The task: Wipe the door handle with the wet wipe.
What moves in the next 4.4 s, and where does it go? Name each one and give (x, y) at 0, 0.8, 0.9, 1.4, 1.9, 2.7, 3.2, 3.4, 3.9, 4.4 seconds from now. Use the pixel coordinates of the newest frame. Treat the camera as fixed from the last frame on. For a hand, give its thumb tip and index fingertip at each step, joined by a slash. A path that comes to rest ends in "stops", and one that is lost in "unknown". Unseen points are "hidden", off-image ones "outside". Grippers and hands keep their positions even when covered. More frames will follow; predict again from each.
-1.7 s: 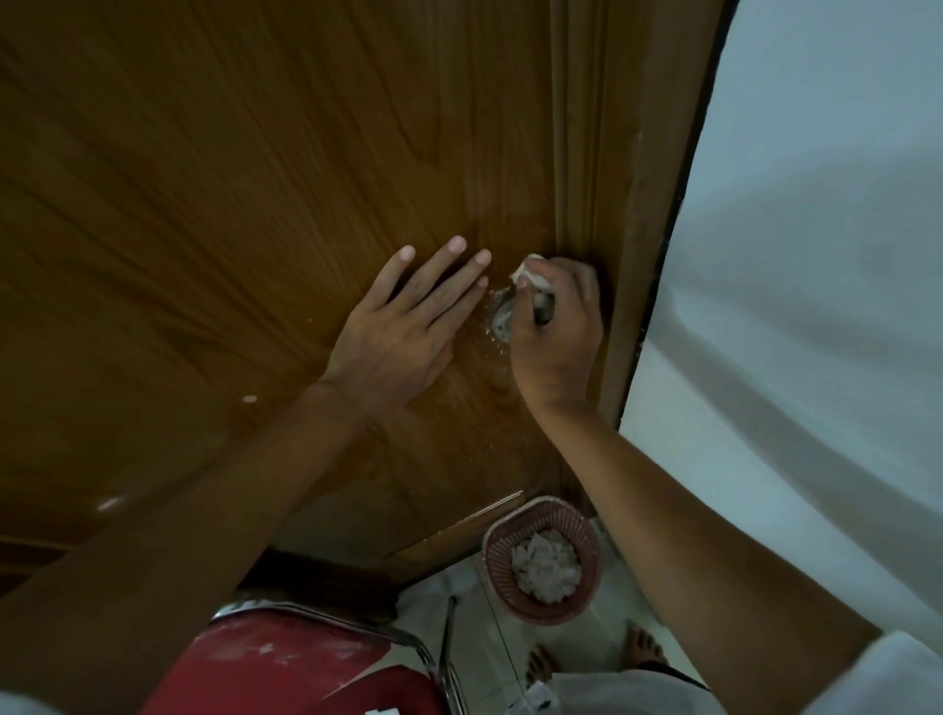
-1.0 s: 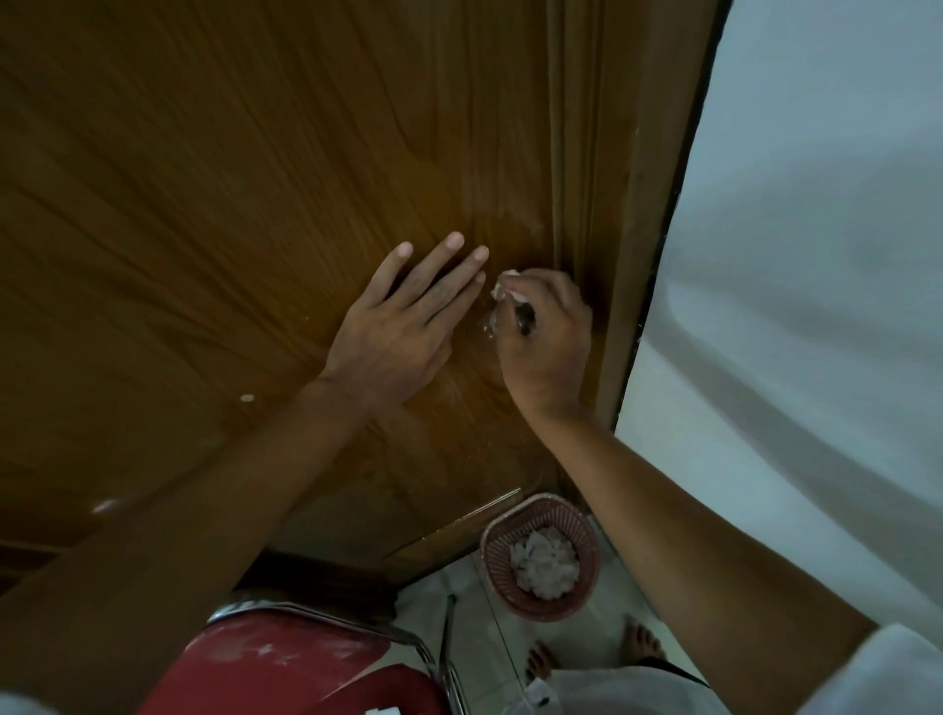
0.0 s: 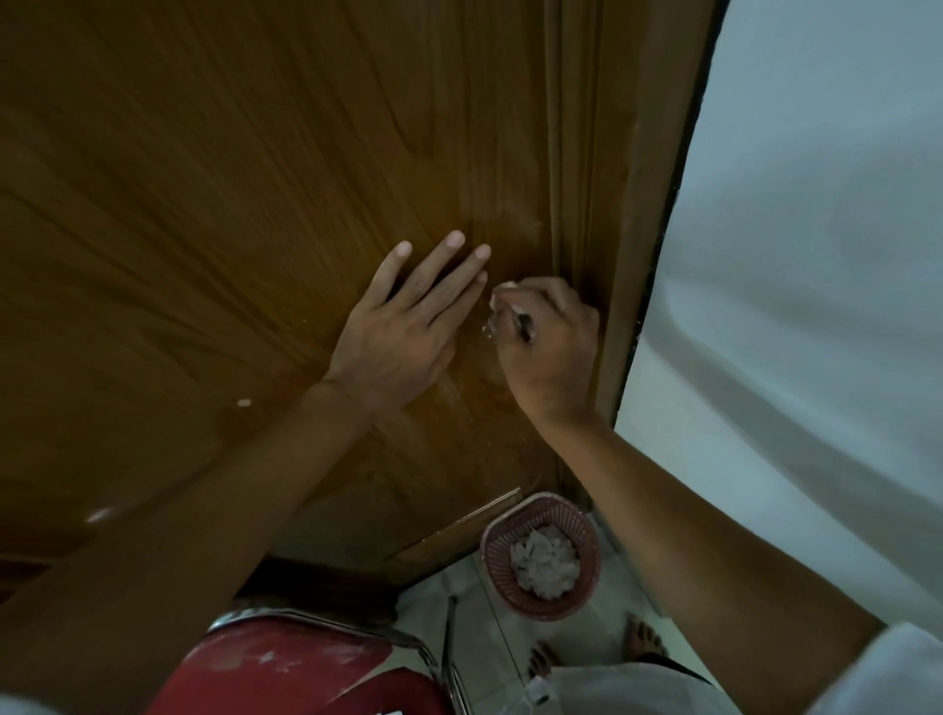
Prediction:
white wet wipe: (504, 293) (545, 288) (547, 289) (552, 290) (548, 289) (501, 312) (478, 324) (487, 318) (481, 314) (538, 227)
left hand: (453, 308)/(473, 255) (473, 292)/(494, 239) (474, 292)/(495, 238) (475, 291)/(494, 239) (479, 291)/(494, 241) (467, 301)/(485, 251) (467, 308)/(481, 256) (466, 307)/(482, 255) (459, 310)/(475, 259) (467, 276)/(485, 216)
right hand: (503, 302)/(497, 295) (540, 286)/(541, 277) (546, 286)/(551, 279) (550, 292)/(552, 289) (547, 294)/(548, 282) (504, 315)/(505, 311) (486, 325)/(485, 319) (482, 315)/(483, 307) (486, 318)/(483, 310) (541, 233)/(543, 219)

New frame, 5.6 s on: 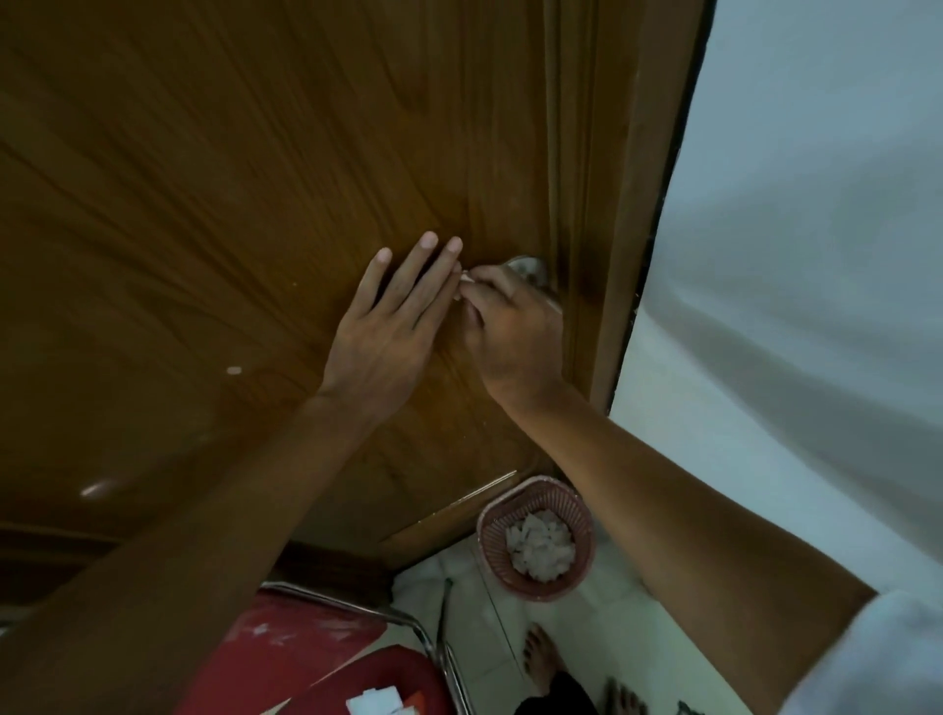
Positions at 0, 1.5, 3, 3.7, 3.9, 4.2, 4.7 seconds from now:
white wet wipe: (466, 277) (499, 326) (517, 320) (514, 325) (503, 317) (507, 309) (506, 321)
left hand: (432, 302)/(449, 251) (466, 341)/(455, 302) (468, 329)/(461, 289) stops
right hand: (466, 287)/(463, 278) (499, 337)/(499, 321) (515, 329)/(516, 315) (511, 328)/(519, 320) (505, 325)/(514, 320) (502, 318)/(523, 318) (510, 321)/(521, 316)

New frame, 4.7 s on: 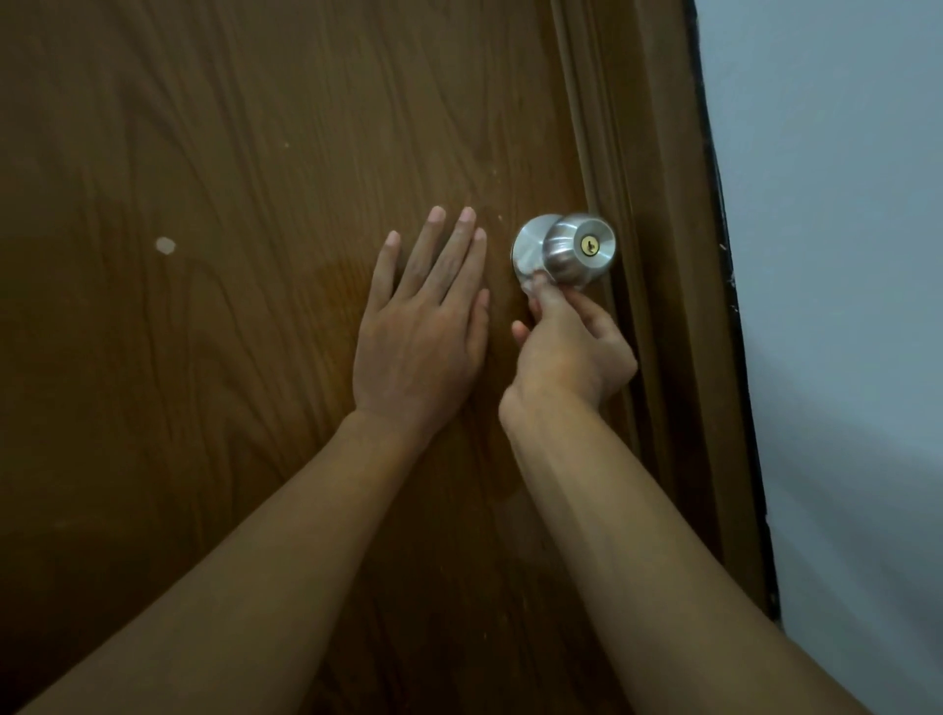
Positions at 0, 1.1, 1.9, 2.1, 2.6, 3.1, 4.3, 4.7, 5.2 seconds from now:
white wet wipe: (530, 280) (547, 284) (572, 288) (572, 289) (571, 290) (585, 286) (583, 287) (558, 285) (577, 290)
right hand: (535, 275)/(551, 275) (556, 285)/(561, 279) (584, 279)/(584, 254) (586, 283)/(586, 258) (582, 282)/(581, 265) (594, 272)/(596, 248) (579, 287)/(590, 247) (562, 286)/(572, 263) (577, 282)/(583, 260)

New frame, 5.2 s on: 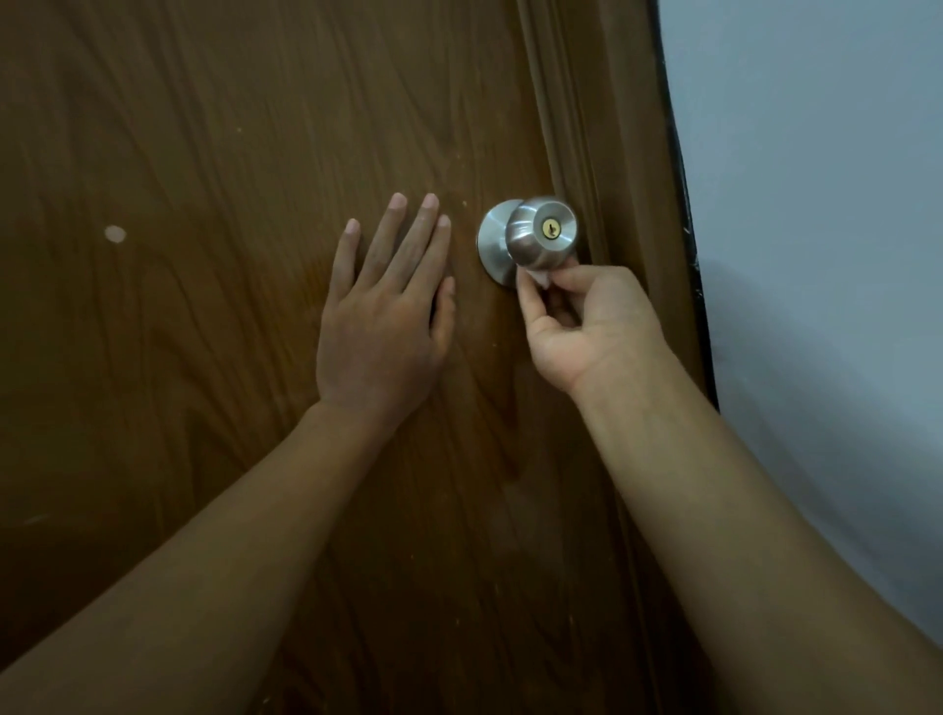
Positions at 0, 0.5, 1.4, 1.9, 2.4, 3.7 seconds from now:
white wet wipe: (541, 276) (550, 272) (530, 275) (549, 271) (568, 278) (555, 537)
left hand: (443, 277)/(431, 211) (442, 276)/(428, 209) (442, 276)/(427, 210) (442, 274)/(428, 211) (445, 281)/(431, 215) (473, 487)/(478, 478)
right hand: (539, 267)/(547, 245) (547, 256)/(554, 234) (529, 266)/(532, 246) (543, 261)/(552, 236) (577, 291)/(582, 263) (547, 475)/(544, 449)

